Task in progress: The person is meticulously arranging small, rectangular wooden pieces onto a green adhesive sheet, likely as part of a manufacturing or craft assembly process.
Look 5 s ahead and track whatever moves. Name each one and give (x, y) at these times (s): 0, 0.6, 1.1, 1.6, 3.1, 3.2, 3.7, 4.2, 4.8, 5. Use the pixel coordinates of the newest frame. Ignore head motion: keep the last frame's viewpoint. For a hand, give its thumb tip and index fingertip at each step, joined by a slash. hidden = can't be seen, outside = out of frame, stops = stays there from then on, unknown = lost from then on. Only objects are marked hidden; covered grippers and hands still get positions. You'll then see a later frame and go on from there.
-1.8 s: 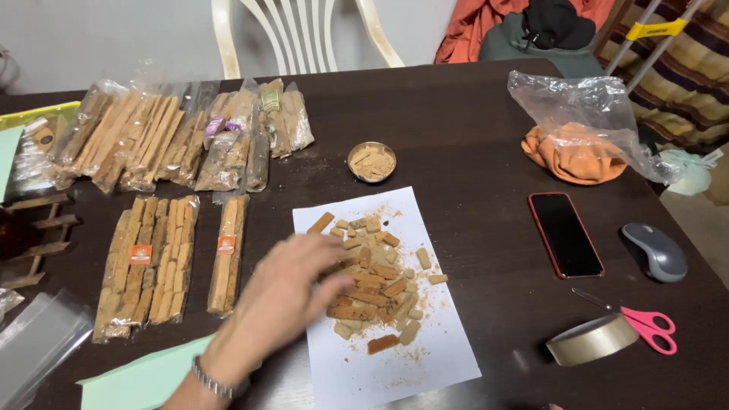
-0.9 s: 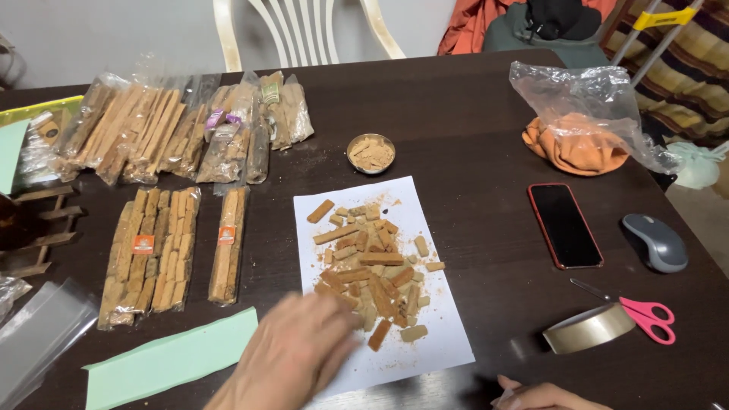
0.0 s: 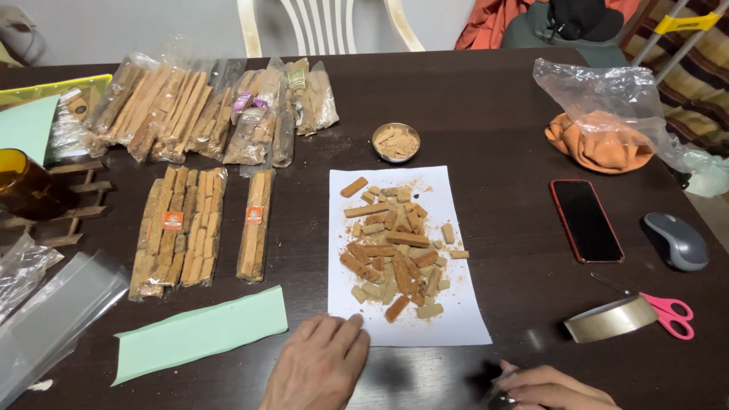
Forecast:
clear plastic sleeve: (502, 387) (487, 369) (485, 368) (459, 386) (447, 391) (436, 391) (429, 392) (428, 394) (473, 358) (461, 351)
flat brown wooden piece: (408, 239) (393, 234) (381, 229) (469, 324) (392, 334) (436, 348) (438, 354) (438, 346) (169, 349) (153, 360)
left hand: (355, 347)/(357, 338) (402, 253)/(406, 255) (405, 236)/(412, 220) (471, 326)/(473, 316) (387, 341)/(381, 322) (431, 353)/(428, 339) (448, 364)/(453, 354) (439, 357)/(434, 331) (173, 355)/(171, 323) (158, 373)/(151, 333)
right hand: (513, 408)/(503, 405) (502, 380)/(496, 376) (501, 374)/(495, 379) (478, 373)/(463, 374) (462, 386)/(453, 386) (451, 392)/(443, 395) (445, 395)/(435, 394) (446, 396)/(436, 396) (502, 371)/(488, 364) (494, 342)/(483, 334)

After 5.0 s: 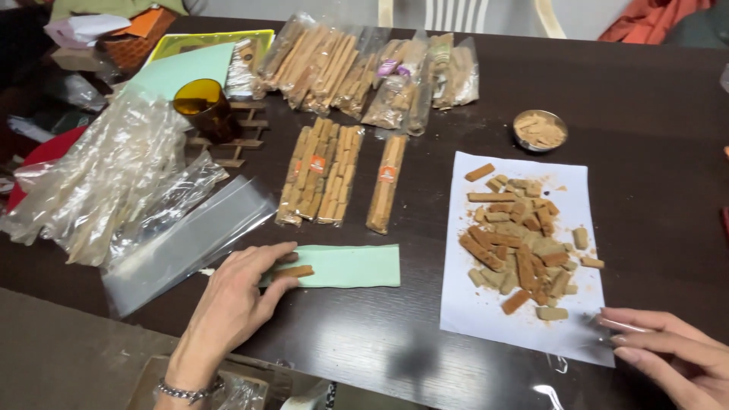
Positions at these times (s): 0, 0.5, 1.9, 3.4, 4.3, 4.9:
green paper strip: (328, 265) (404, 273) (353, 289) (359, 293) (342, 291) (352, 292)
flat brown wooden piece: (294, 272) (378, 297) (321, 300) (311, 300) stops
flat brown wooden piece: (478, 252) (478, 252) (478, 252) (477, 242) (361, 300) (356, 301)
left hand: (298, 284)/(296, 250) (367, 305)/(372, 289) (311, 302)/(317, 281) (295, 303)/(290, 270) (291, 309)/(293, 281) (293, 307)/(294, 278)
right hand: (620, 354)/(608, 343) (631, 339)/(625, 328) (399, 373)/(393, 304) (467, 284)/(469, 241) (381, 299)/(362, 308) (356, 315)/(357, 291)

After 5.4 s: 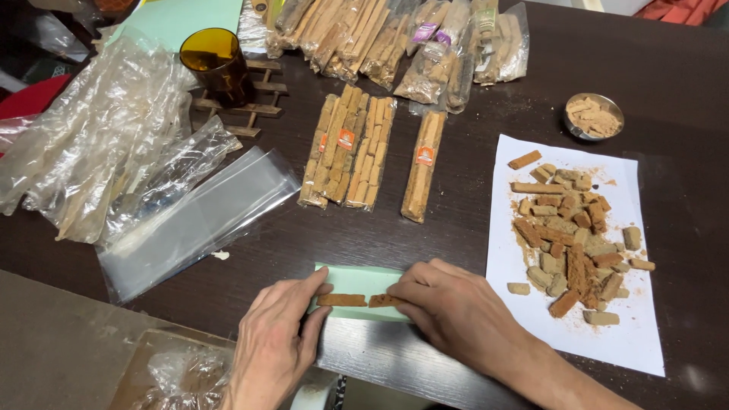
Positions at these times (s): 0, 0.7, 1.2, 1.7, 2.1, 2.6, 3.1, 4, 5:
green paper strip: (378, 289) (383, 293) (382, 292) (382, 296) (386, 303) (368, 304) (374, 305) (382, 309) (368, 300)
flat brown wooden piece: (341, 300) (342, 300) (345, 303) (344, 306) (355, 306) (354, 306) (352, 309) (349, 309) hidden
flat brown wooden piece: (384, 301) (406, 305) (394, 304) (392, 311) (376, 311) stops
flat brown wooden piece: (575, 269) (575, 269) (575, 269) (575, 269) (575, 269) (575, 269) (576, 268) (439, 328) (431, 326)
left hand: (326, 307)/(326, 271) (324, 307)/(327, 270) (330, 310)/(333, 273) (333, 314)/(333, 272) (365, 316)/(367, 277) (373, 316)/(380, 277) (368, 319)/(373, 279) (369, 321)/(371, 276) (451, 261)/(506, 253)
right hand: (393, 307)/(388, 297) (414, 308)/(407, 291) (405, 312)/(398, 300) (396, 321)/(394, 307) (534, 315)/(532, 283) (630, 288)/(600, 266) (598, 278)/(584, 274) (460, 337)/(451, 315) (567, 241)/(559, 223)

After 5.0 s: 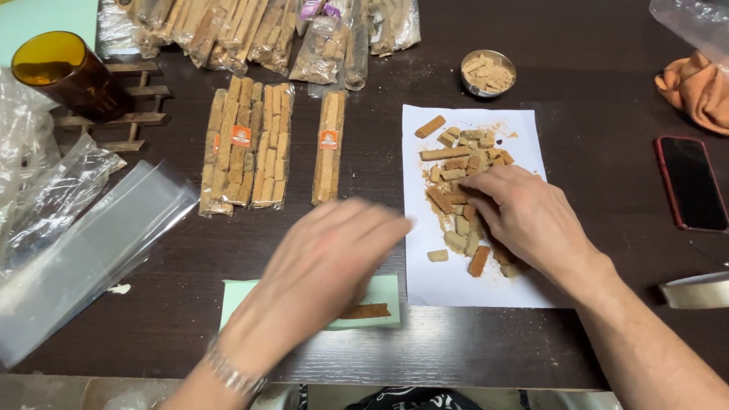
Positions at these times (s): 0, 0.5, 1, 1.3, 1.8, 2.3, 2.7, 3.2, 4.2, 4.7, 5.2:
green paper strip: (330, 307) (330, 307) (330, 307) (330, 307) (330, 307) (330, 307) (330, 307) (305, 288) (305, 287) (314, 286) (314, 286)
flat brown wooden piece: (313, 307) (313, 307) (313, 307) (313, 307) (313, 307) (313, 307) (313, 307) (313, 307) (299, 300) (309, 297) (309, 297)
short brown wooden piece: (439, 200) (438, 210) (243, 296) (233, 301) (232, 289) (235, 291) (238, 293) (244, 293) stops
short brown wooden piece: (458, 197) (476, 200) (319, 291) (270, 298) (260, 291) (270, 289) (275, 285) (278, 288) stops
left hand: (354, 247)/(403, 228) (412, 195)/(420, 209) (227, 302)/(234, 284) (215, 311)/(217, 300) (204, 310)/(219, 281) (216, 298)/(223, 271) (219, 298)/(227, 271) (223, 299)/(233, 269) (241, 320)/(240, 268) (316, 246)/(313, 210) (417, 146)/(431, 153)
right hand: (474, 201)/(465, 184) (490, 202)/(484, 176) (325, 292)/(320, 274) (275, 302)/(281, 296) (269, 312)/(267, 295) (271, 293)/(275, 286) (277, 286)/(271, 276) (283, 282)/(269, 272) (275, 325)/(261, 288) (526, 283)/(530, 272) (560, 330)/(558, 322)

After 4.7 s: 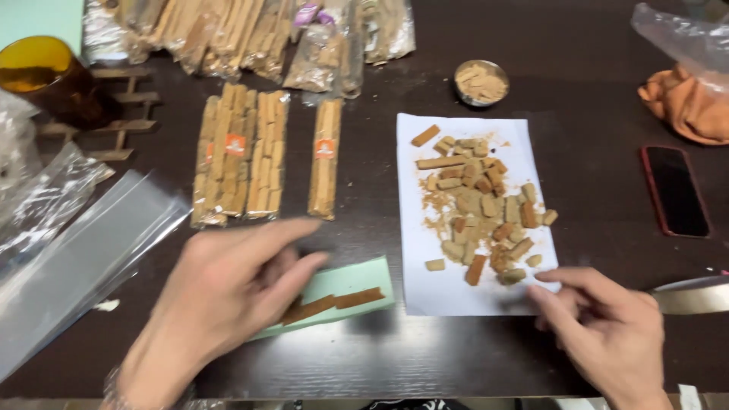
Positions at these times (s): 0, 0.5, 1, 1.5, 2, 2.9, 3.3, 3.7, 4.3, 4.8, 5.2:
green paper strip: (325, 296) (325, 296) (325, 296) (325, 296) (304, 301) (312, 300) stops
long tan wooden piece: (441, 162) (446, 160) (426, 294) (329, 282) (327, 291) (333, 294) stops
orange-brown wooden piece: (426, 136) (426, 136) (426, 136) (426, 136) (426, 136) (426, 136) (426, 136) (426, 136) (411, 132) (218, 270) (239, 295)
left hand: (321, 261)/(317, 224) (415, 155)/(429, 162) (414, 316)/(417, 267) (215, 343)/(186, 308) (240, 346)/(209, 299) (259, 334)/(234, 288) (346, 316)/(343, 278) (420, 171)/(417, 161) (421, 132)/(418, 111) (215, 290)/(198, 243) (233, 307)/(231, 269)
right hand: (527, 293)/(531, 282) (560, 338)/(558, 330) (434, 309)/(429, 283) (344, 289)/(336, 280) (334, 318)/(324, 281) (470, 286)/(461, 239) (572, 291)/(574, 252) (569, 328)/(572, 305) (573, 315)/(578, 289) (499, 188)/(501, 177) (501, 196)/(508, 185)

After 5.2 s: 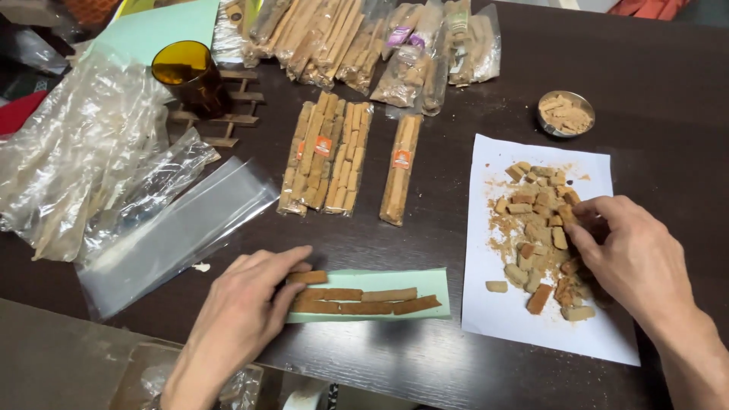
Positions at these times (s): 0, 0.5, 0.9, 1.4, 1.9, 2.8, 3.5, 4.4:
green paper strip: (367, 295) (368, 294) (367, 294) (379, 278) (401, 277) stops
small brown wooden piece: (567, 213) (486, 274) (432, 280) (542, 326) (647, 357) (615, 354) (519, 349) (430, 354)
small reddish wooden piece: (603, 251) (603, 251) (603, 251) (603, 251) (601, 248) (418, 244) hidden hidden
left hand: (305, 285)/(308, 251) (324, 319)/(315, 265) (332, 325)/(317, 270) (400, 321)/(394, 294) (576, 266)/(592, 267) (435, 245)/(440, 240) (434, 280)/(415, 282) (433, 291)/(467, 272)
right hand: (573, 227)/(581, 218) (494, 294)/(484, 271) (437, 285)/(432, 281) (555, 345)/(551, 311) (649, 370)/(665, 348) (617, 364)/(634, 339) (519, 361)/(525, 336) (440, 368)/(429, 333)

